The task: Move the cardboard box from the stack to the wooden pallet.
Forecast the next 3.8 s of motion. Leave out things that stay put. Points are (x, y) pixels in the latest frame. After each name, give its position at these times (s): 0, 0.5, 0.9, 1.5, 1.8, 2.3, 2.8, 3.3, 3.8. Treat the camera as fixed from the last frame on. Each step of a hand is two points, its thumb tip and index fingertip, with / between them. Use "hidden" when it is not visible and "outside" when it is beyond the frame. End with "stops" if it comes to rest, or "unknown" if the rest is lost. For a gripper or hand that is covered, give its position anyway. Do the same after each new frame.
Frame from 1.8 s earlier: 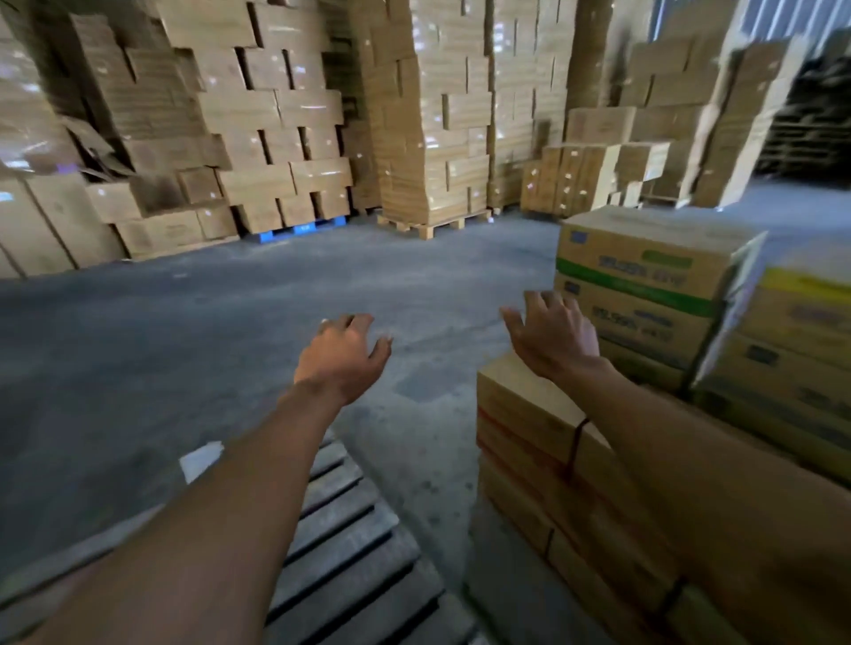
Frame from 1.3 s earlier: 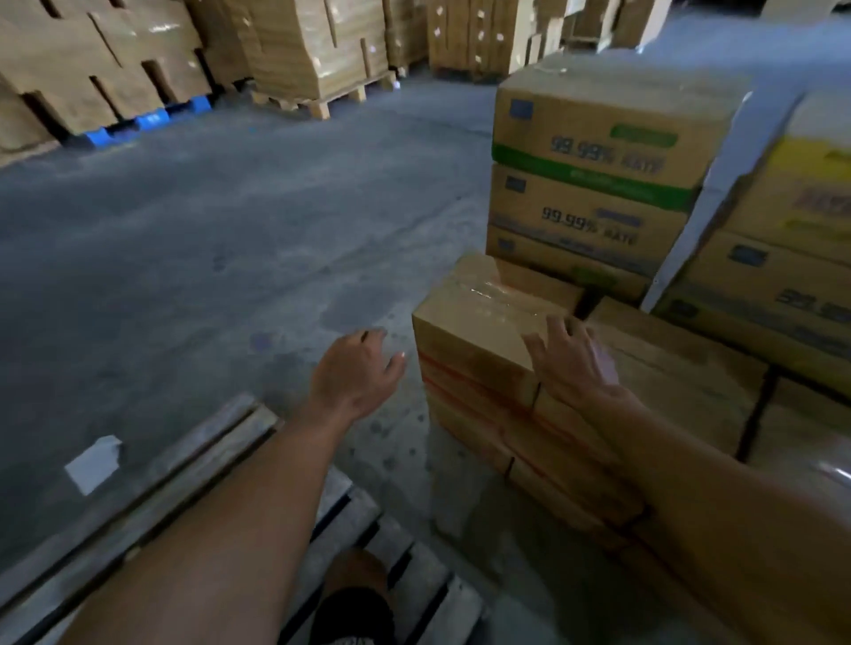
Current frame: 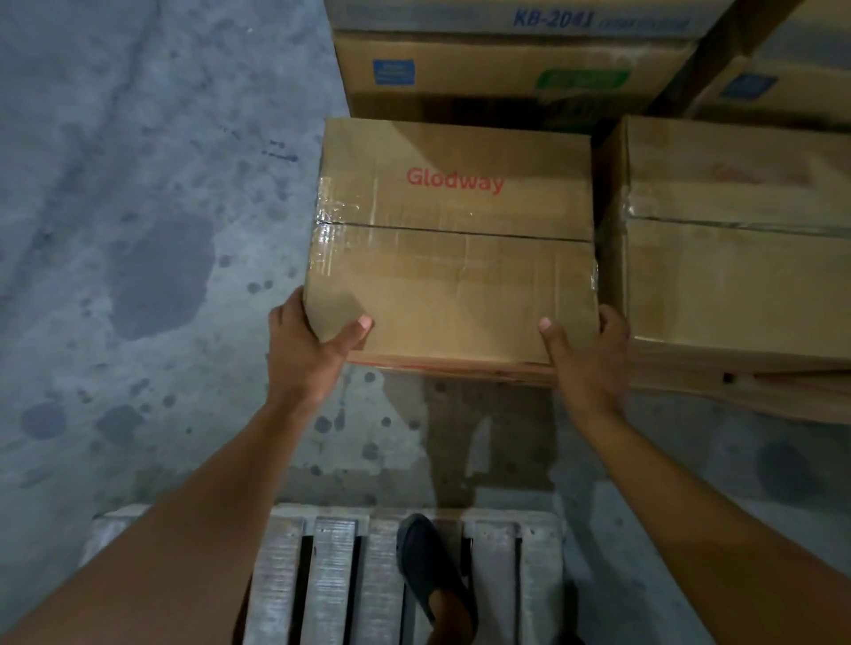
Glodway cardboard box: (455, 242) (449, 266) (150, 466) hidden hidden outside outside outside outside
left hand: (371, 317)/(330, 290) (355, 349)/(311, 306) outside unknown
right hand: (544, 322)/(595, 311) (549, 332)/(583, 296) (438, 523)/(492, 354) unknown

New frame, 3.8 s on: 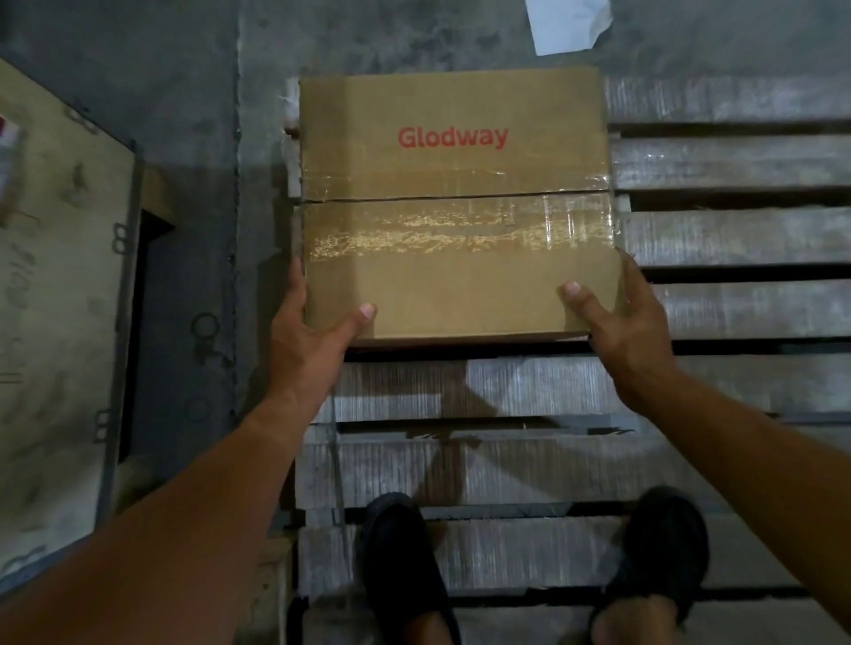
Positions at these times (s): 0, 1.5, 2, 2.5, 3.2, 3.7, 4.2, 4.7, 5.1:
Glodway cardboard box: (457, 206) hidden hidden hidden hidden hidden (521, 212) stops
Glodway cardboard box with creased corner: hidden outside outside outside outside outside outside (746, 217) (657, 179)

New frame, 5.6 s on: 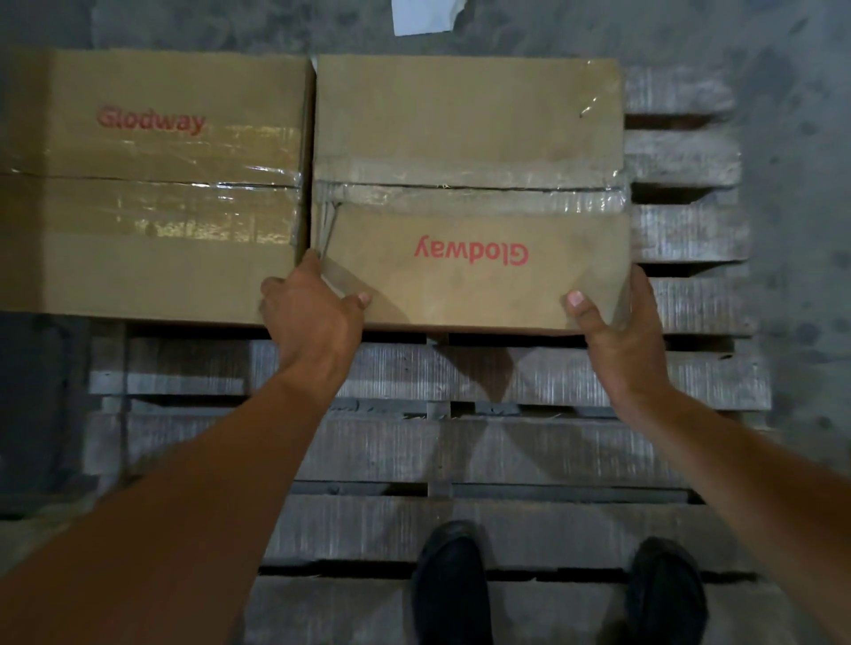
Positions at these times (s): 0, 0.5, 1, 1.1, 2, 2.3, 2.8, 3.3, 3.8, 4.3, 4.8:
Glodway cardboard box with creased corner: (471, 193) (457, 214) stops
left hand: (365, 288)/(317, 257) (444, 255)/(403, 209) outside outside outside outside outside outside outside outside (788, 309)/(673, 256)
right hand: (571, 291)/(603, 259) (668, 290)/(728, 270) outside outside outside outside outside outside outside outside outside

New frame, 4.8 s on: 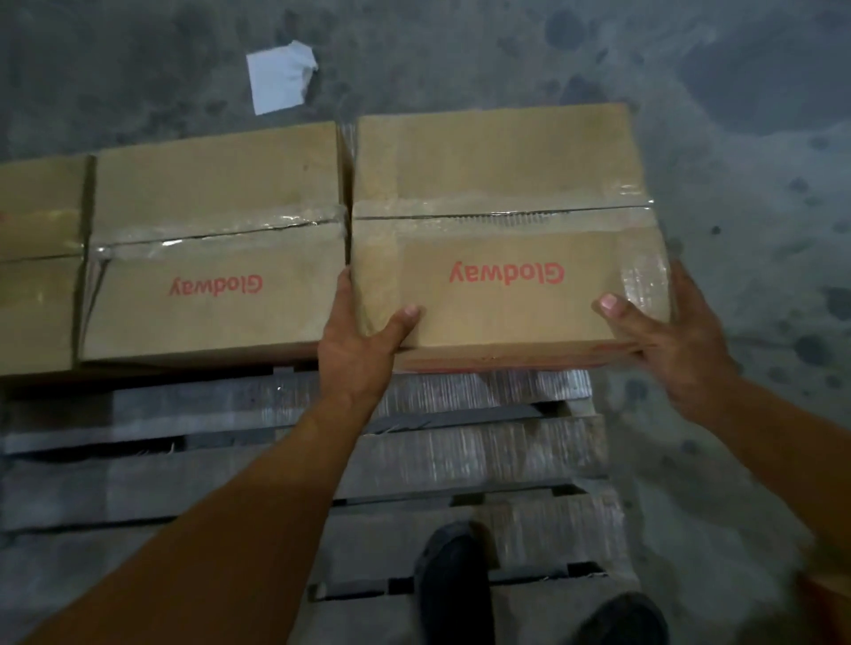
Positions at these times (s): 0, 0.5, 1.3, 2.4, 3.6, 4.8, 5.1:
Glodway cardboard box: (505, 237) (486, 225) (488, 224) hidden hidden (447, 319) (447, 319)
left hand: (422, 300)/(363, 268) (410, 285)/(349, 264) (416, 294)/(364, 255) unknown
right hand: (604, 300)/(631, 256) (579, 278)/(602, 242) (564, 277)/(620, 245) unknown

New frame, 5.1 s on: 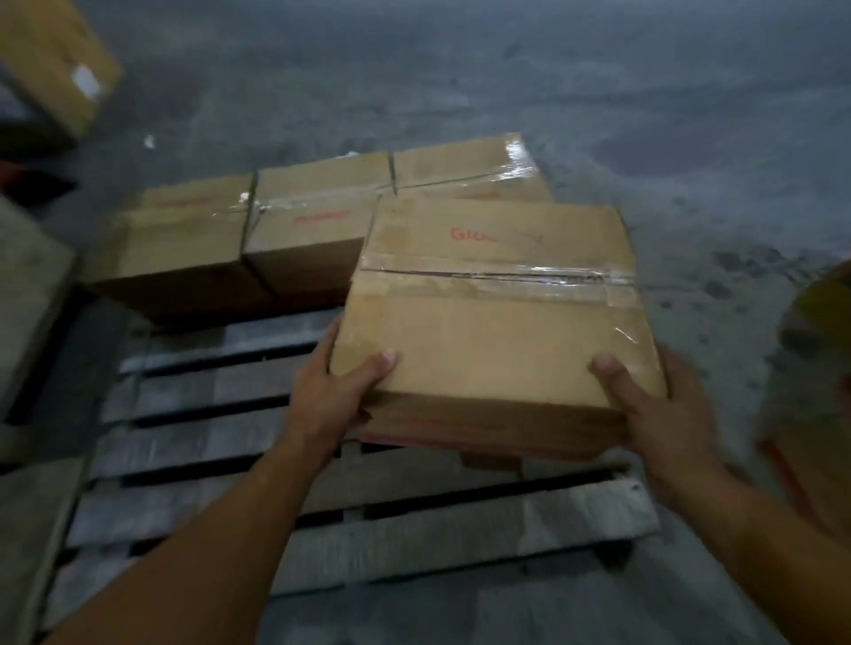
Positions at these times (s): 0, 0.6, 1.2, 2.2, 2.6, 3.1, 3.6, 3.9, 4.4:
Glodway cardboard box with torn logo: (495, 319) (215, 338) (171, 345) (144, 341) stops
left hand: (391, 346)/(353, 316) (112, 381)/(98, 366) (77, 395)/(68, 382) (83, 370)/(57, 366) (323, 315)/(309, 309) (837, 402)/(791, 363) outside outside outside
right hand: (598, 353)/(614, 340) (265, 344)/(289, 327) (189, 364)/(222, 343) (196, 358)/(241, 334) (463, 342)/(502, 331) outside outside outside outside

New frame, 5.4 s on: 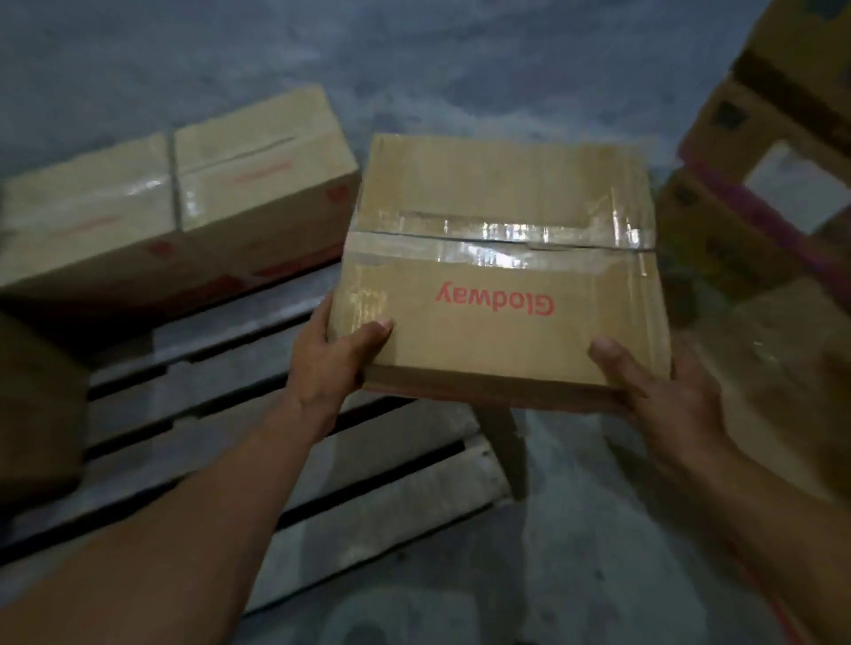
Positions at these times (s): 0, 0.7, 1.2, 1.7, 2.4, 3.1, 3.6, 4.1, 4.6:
Glodway cardboard box: (503, 269) (85, 355) (70, 347) (78, 347) (86, 344) hidden hidden hidden hidden
Glodway cardboard box: (758, 379) (758, 379) (758, 379) (758, 379) (758, 379) (758, 379) (758, 379) (847, 374) (783, 326)
left hand: (392, 318)/(367, 289) outside outside outside outside (495, 336)/(483, 324) (727, 369)/(708, 325) (714, 374)/(692, 324) (649, 338)/(611, 292)
right hand: (597, 342)/(616, 320) (170, 369)/(200, 348) (130, 366)/(148, 342) (134, 368)/(171, 343) (149, 363)/(200, 346) (648, 360)/(683, 375) (795, 492)/(806, 522) (785, 488)/(808, 514) (799, 431)/(827, 460)

